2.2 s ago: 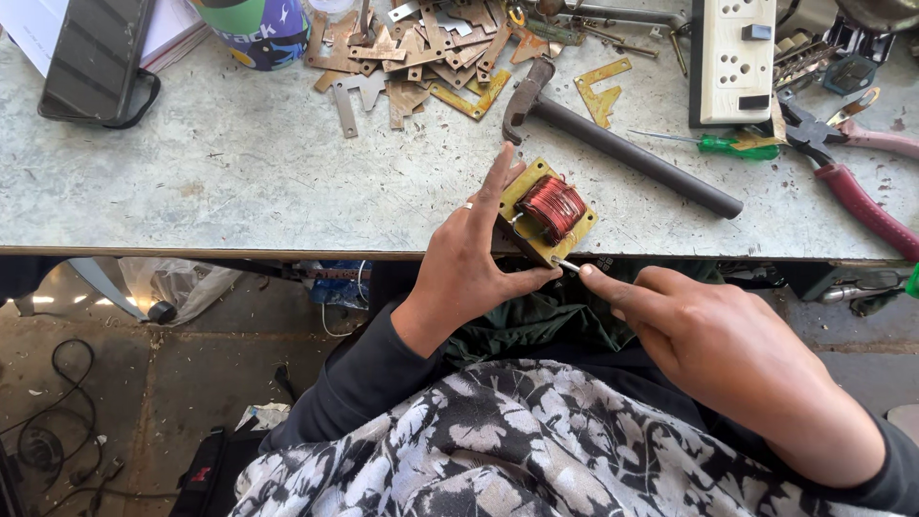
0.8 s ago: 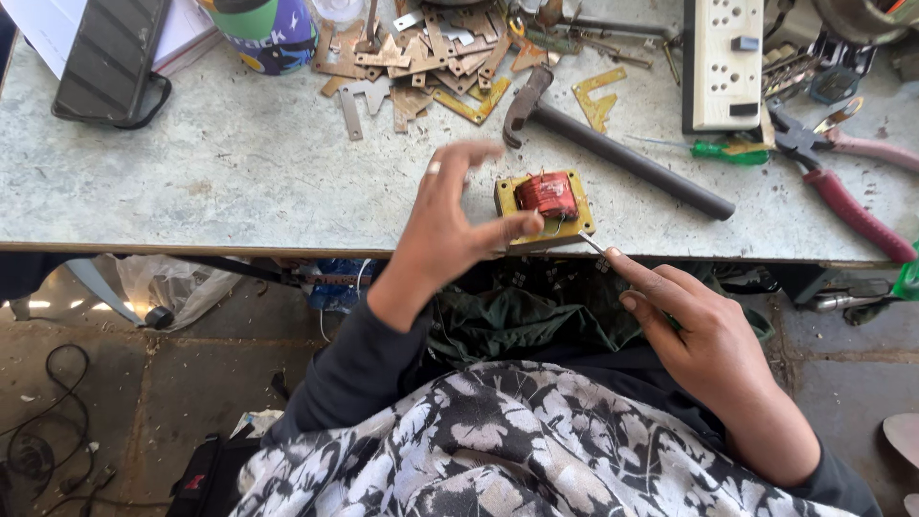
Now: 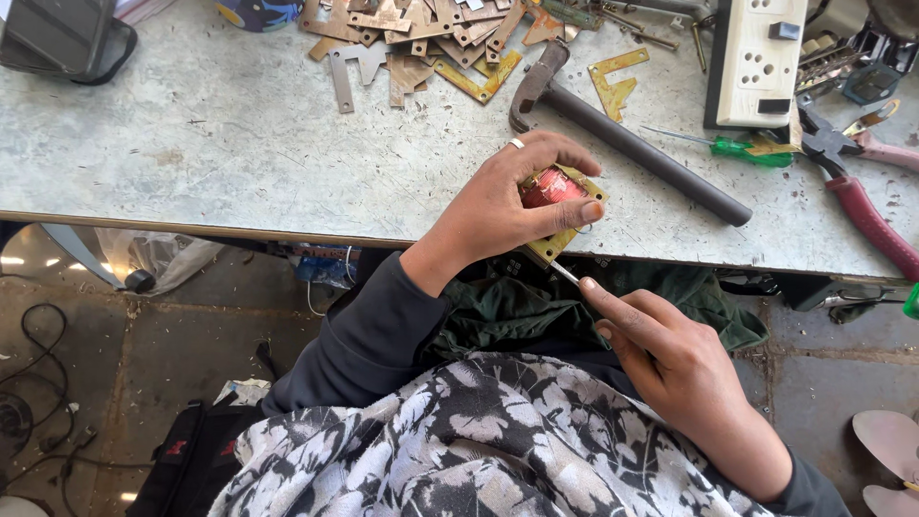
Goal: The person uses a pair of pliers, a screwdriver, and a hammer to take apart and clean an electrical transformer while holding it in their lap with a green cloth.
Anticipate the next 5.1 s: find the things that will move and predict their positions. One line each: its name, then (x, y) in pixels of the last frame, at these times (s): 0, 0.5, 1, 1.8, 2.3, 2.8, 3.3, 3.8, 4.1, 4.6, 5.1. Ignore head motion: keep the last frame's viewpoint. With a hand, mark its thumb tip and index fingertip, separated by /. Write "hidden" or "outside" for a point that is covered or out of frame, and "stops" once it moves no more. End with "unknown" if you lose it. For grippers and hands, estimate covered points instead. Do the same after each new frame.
small transformer with red copper coil: (557, 205) (560, 205) (557, 218) (540, 214) (547, 214) (535, 213) (535, 213) (530, 199) (546, 209) (551, 220) (562, 219)
green-handled flat screwdriver with yellow collar: (573, 279) (582, 283) (584, 278) (606, 239) (588, 269) (683, 265) (618, 232) (549, 219) (573, 229) (649, 282) (576, 286)
dark green patterned cloth: (524, 313) (524, 313) (524, 313) (524, 313) (524, 313) (524, 313) (503, 295) (451, 207) (472, 208) (477, 205) (480, 209)
left hand: (595, 218)/(588, 180) (593, 218)/(583, 174) (594, 232)/(576, 180) (509, 214)/(542, 165) (565, 222)/(570, 194) (544, 287)/(545, 249) (402, 319)/(437, 280) (421, 184)/(436, 124) (504, 292)/(496, 154) (527, 277)/(516, 155) (549, 282)/(528, 152)
right hand: (610, 336)/(587, 278) (622, 343)/(594, 281) (631, 342)/(591, 274) (630, 291)/(616, 231) (647, 328)/(593, 266) (661, 285)/(675, 245) (582, 262)/(612, 223) (533, 257)/(566, 158) (551, 259)/(567, 160) (647, 307)/(628, 240) (620, 350)/(587, 289)

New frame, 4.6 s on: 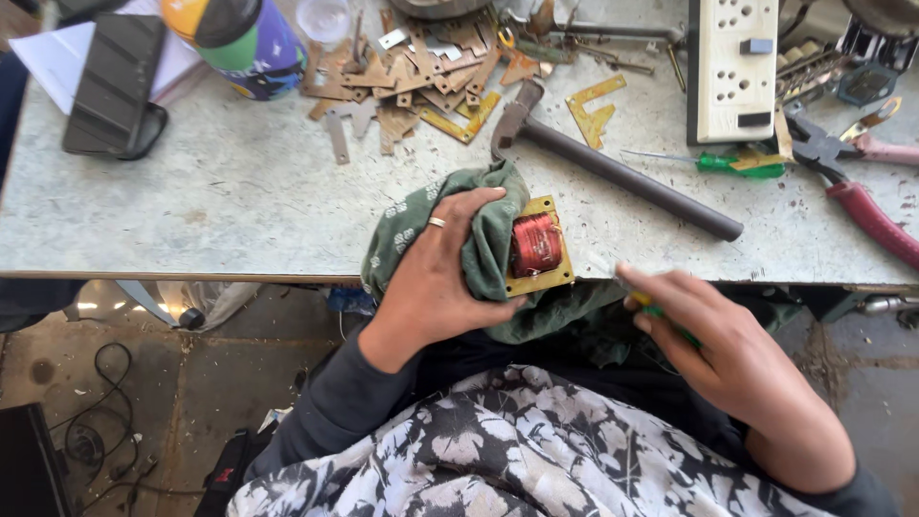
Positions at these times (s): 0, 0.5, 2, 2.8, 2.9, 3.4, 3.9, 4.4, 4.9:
small transformer with red copper coil: (534, 247) (544, 246) (534, 228) (529, 224) (529, 226) (546, 240) (544, 244) (552, 247) (552, 234)
green-handled flat screwdriver with yellow collar: (642, 302) (566, 310) (562, 290) (547, 285) (549, 288) (532, 284) (589, 271) (603, 285) (609, 287)
dark green patterned cloth: (467, 237) (472, 238) (466, 243) (465, 237) (466, 238) (477, 246) (483, 242) (498, 246) (503, 250)
left hand: (520, 302)/(495, 189) (541, 306)/(503, 186) (537, 282)/(487, 188) (530, 280)/(483, 187) (530, 285)/(487, 189) (532, 298)/(507, 192) (510, 318)/(485, 183) (551, 284)/(509, 205) (557, 272)/(514, 213)
right hand: (642, 326)/(616, 261) (616, 372)/(577, 312) (595, 348)/(569, 301) (581, 338)/(555, 293) (603, 344)/(562, 295) (555, 333)/(538, 292) (617, 326)/(598, 277) (629, 353)/(614, 296) (617, 342)/(603, 268)

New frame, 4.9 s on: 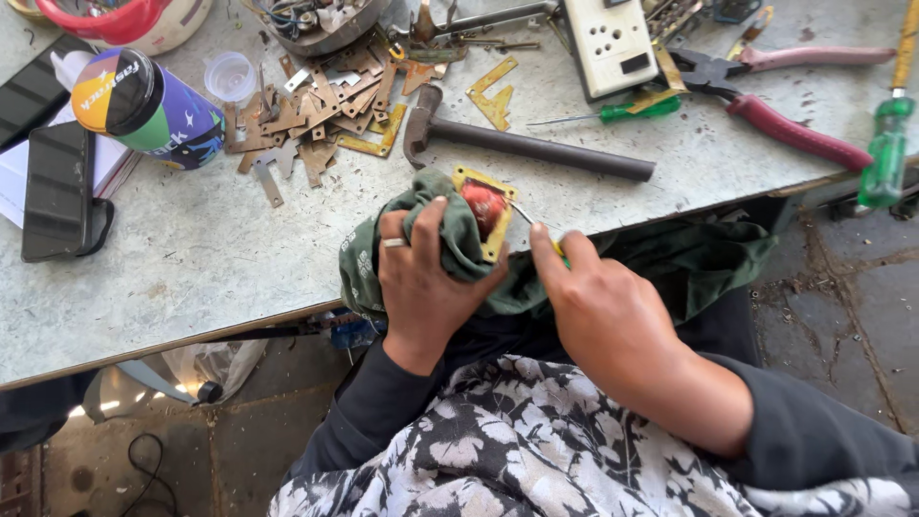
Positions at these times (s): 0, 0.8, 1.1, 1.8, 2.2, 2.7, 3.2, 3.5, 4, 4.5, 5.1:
small transformer with red copper coil: (482, 211) (484, 222) (481, 222) (487, 221) (491, 219) (491, 224) (493, 223) (487, 207) (506, 216) (520, 226) (515, 212)
green-handled flat screwdriver with yellow collar: (556, 247) (534, 164) (550, 162) (573, 168) (573, 168) (560, 159) (576, 173) stops
dark claw hammer: (523, 146) (523, 146) (523, 146) (523, 146) (523, 146) (523, 146) (514, 127) (518, 107) (609, 199) (631, 213) (616, 186)
dark green patterned cloth: (431, 237) (421, 237) (419, 234) (425, 239) (426, 238) (428, 233) (430, 234) (415, 225) (434, 229) (445, 238) (441, 231)
left hand: (502, 245)/(440, 201) (487, 266)/(440, 190) (487, 270)/(438, 191) (497, 265)/(444, 193) (503, 263)/(445, 193) (496, 273)/(446, 195) (496, 268)/(445, 198) (490, 254)/(438, 194) (483, 271)/(492, 246) (473, 265)/(514, 257) (468, 275)/(504, 250)
right hand: (576, 297)/(544, 231) (571, 197)/(541, 163) (545, 204)/(535, 184) (536, 253)/(527, 210) (546, 235)/(543, 210) (571, 177)/(564, 149) (540, 139)/(530, 108) (508, 120)/(510, 98) (632, 237)/(622, 160) (680, 247)/(663, 170) (633, 244)/(610, 177)

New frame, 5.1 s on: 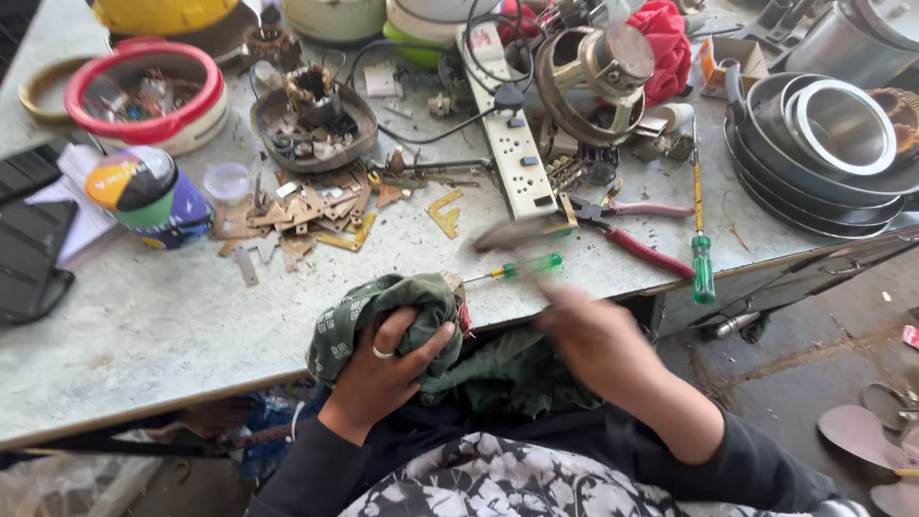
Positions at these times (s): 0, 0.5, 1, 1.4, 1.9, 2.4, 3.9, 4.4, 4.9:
small transformer with red copper coil: (458, 304) (442, 311) (409, 290) (409, 291) (410, 295) (417, 305) (425, 304) stops
dark claw hammer: (534, 269) (541, 333) (507, 318) (485, 309) (485, 310) (488, 312) (515, 260) (601, 308) (517, 302)
dark green patterned cloth: (395, 319) (385, 322) (348, 317) (351, 299) (352, 314) (359, 318) (362, 308) (371, 321) (369, 321)
left hand: (415, 362)/(450, 334) (443, 341)/(406, 284) (393, 292)/(365, 265) (425, 329)/(375, 258) (423, 324)/(378, 261) (419, 383)/(390, 261) (431, 332)/(404, 265) (429, 348)/(403, 275) (429, 346)/(395, 270)
right hand: (550, 325)/(531, 273) (547, 367)/(533, 317) (512, 350)/(496, 298) (490, 341)/(473, 289) (490, 343)/(474, 292) (492, 346)/(475, 293) (523, 287)/(508, 241) (581, 344)/(576, 295) (552, 344)/(530, 304)

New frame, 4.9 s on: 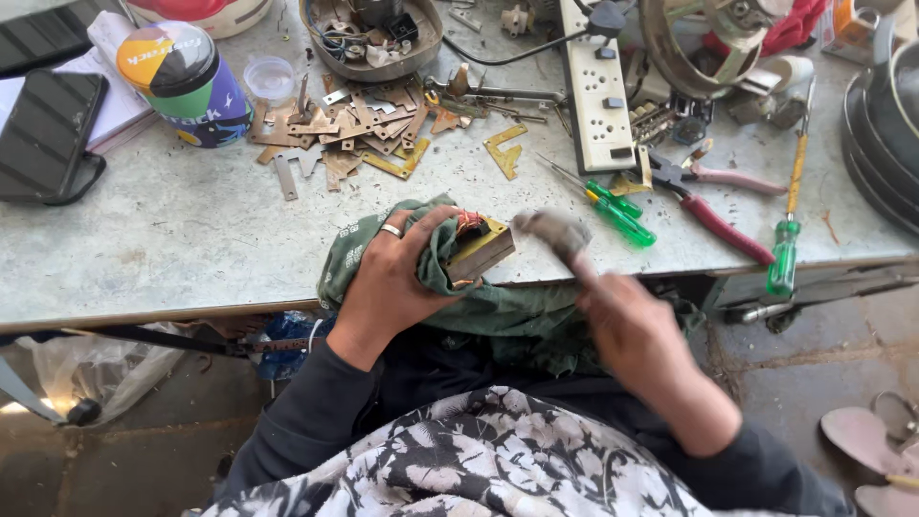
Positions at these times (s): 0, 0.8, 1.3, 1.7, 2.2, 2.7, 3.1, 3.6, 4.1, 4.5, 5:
green-handled flat screwdriver with yellow collar: (605, 207) (605, 207) (605, 207) (605, 207) (594, 197) (592, 219) (538, 288) (538, 288) (527, 277) (584, 254) (559, 213)
dark claw hammer: (577, 261) (570, 255) (626, 227) (532, 196) (534, 188) stops
yellow E-shaped lamination plate: hidden hidden hidden hidden hidden hidden (505, 258) (507, 260) (502, 249) (506, 234) (511, 215)
left hand: (467, 290)/(446, 205) (465, 297)/(456, 207) (466, 295)/(456, 210) (485, 272)/(443, 188) (459, 300)/(469, 229) (479, 301)/(453, 202) (475, 304)/(452, 210) (476, 307)/(453, 212) (471, 304)/(454, 220) (472, 304)/(448, 205) (462, 299)/(440, 205)
right hand: (597, 310)/(582, 264) (592, 301)/(577, 251) (624, 266)/(622, 216) (518, 198)/(507, 158) (582, 198)/(586, 180) (594, 232)/(575, 209) (562, 310)/(527, 282) (564, 310)/(523, 283) (516, 291)/(513, 275) (535, 269)/(536, 240) (488, 238)/(486, 226)

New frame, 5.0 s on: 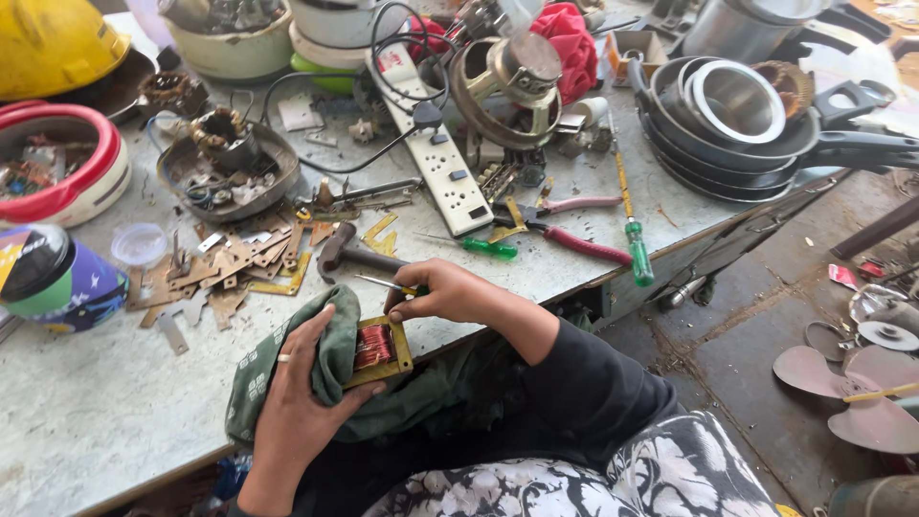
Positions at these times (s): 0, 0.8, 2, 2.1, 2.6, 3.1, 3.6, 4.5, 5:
green-handled flat screwdriver with yellow collar: (411, 290) (411, 297) (430, 350) (449, 366) (446, 377) (434, 376) (438, 375) (471, 365) (469, 364)
yellow E-shaped lamination plate: (395, 297) (386, 299) (390, 223) stops
left hand: (380, 388)/(330, 309) (377, 390)/(329, 312) (380, 404)/(265, 295) (392, 413)/(303, 298) (401, 385)/(345, 316) (400, 379)/(344, 323) (397, 383)/(349, 323) (381, 393)/(348, 320) (392, 398)/(343, 324)
right hand: (390, 322)/(388, 310) (388, 321)/(378, 305) (487, 362)/(454, 318) (506, 381)/(467, 344) (496, 392)/(463, 360) (485, 387)/(459, 357) (486, 384)/(464, 357) (472, 391)/(444, 365) (476, 397)/(444, 370)

